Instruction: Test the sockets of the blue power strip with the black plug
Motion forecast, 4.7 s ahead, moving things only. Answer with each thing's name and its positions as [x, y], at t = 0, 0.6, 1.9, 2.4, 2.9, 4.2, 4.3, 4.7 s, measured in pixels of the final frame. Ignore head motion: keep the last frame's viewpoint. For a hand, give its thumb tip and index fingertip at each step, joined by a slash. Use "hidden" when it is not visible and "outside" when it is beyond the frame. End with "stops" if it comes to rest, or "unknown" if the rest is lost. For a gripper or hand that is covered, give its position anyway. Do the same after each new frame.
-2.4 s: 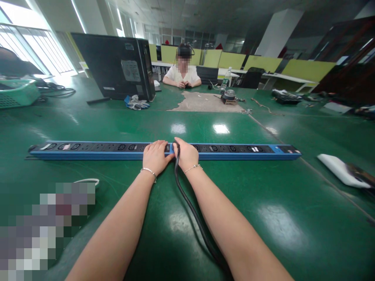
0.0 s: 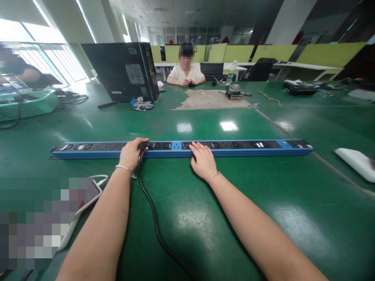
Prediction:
black plug with cord: [143, 146] [143, 145] [175, 145] [204, 139] [204, 141] [233, 136] [245, 138] [252, 141]
left hand: [147, 147]/[146, 140] [147, 148]/[146, 141] [178, 147]/[177, 141] [205, 142]/[203, 134] [208, 143]/[206, 137] [203, 152]/[198, 141] stops
right hand: [193, 157]/[189, 146] [194, 157]/[189, 147] [214, 154]/[212, 143] [219, 157]/[215, 142] [219, 156]/[215, 141] [234, 136]/[231, 129] [244, 138]/[242, 132] [250, 142]/[249, 135]

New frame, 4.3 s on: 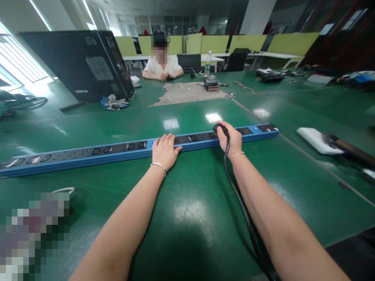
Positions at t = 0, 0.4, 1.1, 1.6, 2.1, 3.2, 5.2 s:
black plug with cord: [219, 128] [225, 130] [222, 133] [250, 127] [250, 128] [250, 129] hidden
right hand: [217, 128]/[215, 123] [224, 131]/[223, 125] [222, 133]/[221, 128] [252, 127]/[250, 123] [249, 128]/[247, 123] [250, 129]/[248, 125] unknown

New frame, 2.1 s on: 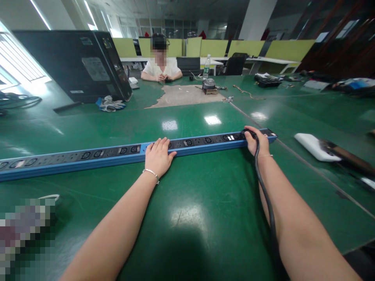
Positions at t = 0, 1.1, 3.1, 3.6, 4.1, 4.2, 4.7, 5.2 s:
black plug with cord: [247, 133] [247, 134] hidden [248, 131] [248, 132] [248, 132] [248, 134] [237, 129]

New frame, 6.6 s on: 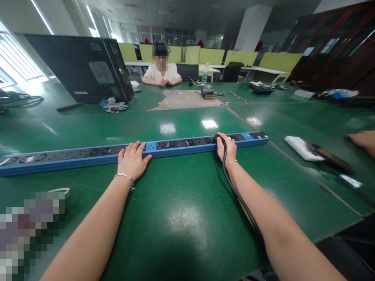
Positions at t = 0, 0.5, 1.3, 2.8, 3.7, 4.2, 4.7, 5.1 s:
black plug with cord: [217, 138] [186, 138] [181, 142] [152, 142] [152, 144] [151, 147] [151, 148] [117, 140]
left hand: [149, 155]/[144, 144] [149, 154]/[145, 144] [149, 155]/[145, 144] [148, 154]/[146, 144] [148, 154]/[146, 144] [151, 152]/[151, 140] [153, 148]/[153, 142] [121, 141]/[116, 134]
right hand: [220, 138]/[218, 134] [189, 136]/[186, 133] [180, 141]/[177, 136] [149, 140]/[148, 136] [149, 142]/[150, 137] [157, 154]/[156, 139] [169, 157]/[166, 144] unknown

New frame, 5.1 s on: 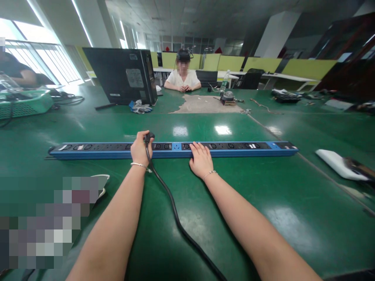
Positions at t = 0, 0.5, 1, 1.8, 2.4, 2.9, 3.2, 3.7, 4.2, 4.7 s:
black plug with cord: [149, 137] [143, 144] [146, 147] [164, 146] [169, 140] [174, 142] [173, 143] [176, 145] [175, 146] [202, 137]
left hand: [152, 139]/[148, 132] [147, 147]/[145, 140] [150, 148]/[147, 142] [166, 147]/[166, 140] [173, 143]/[172, 137] [177, 144]/[176, 138] [176, 145]/[175, 138] [180, 148]/[179, 142] [179, 147]/[178, 141] [206, 140]/[203, 134]

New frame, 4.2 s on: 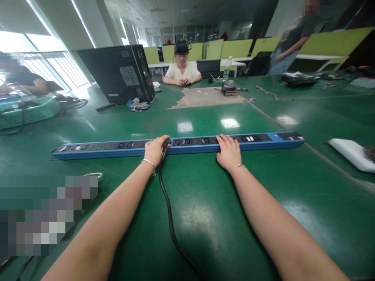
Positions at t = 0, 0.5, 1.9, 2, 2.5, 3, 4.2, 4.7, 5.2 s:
black plug with cord: [166, 143] [193, 133] [196, 141] [197, 142] [196, 141] [230, 120] [236, 138] [269, 135] [269, 135]
left hand: [169, 144]/[169, 138] [196, 135]/[195, 130] [190, 148]/[187, 139] [191, 149]/[188, 139] stops

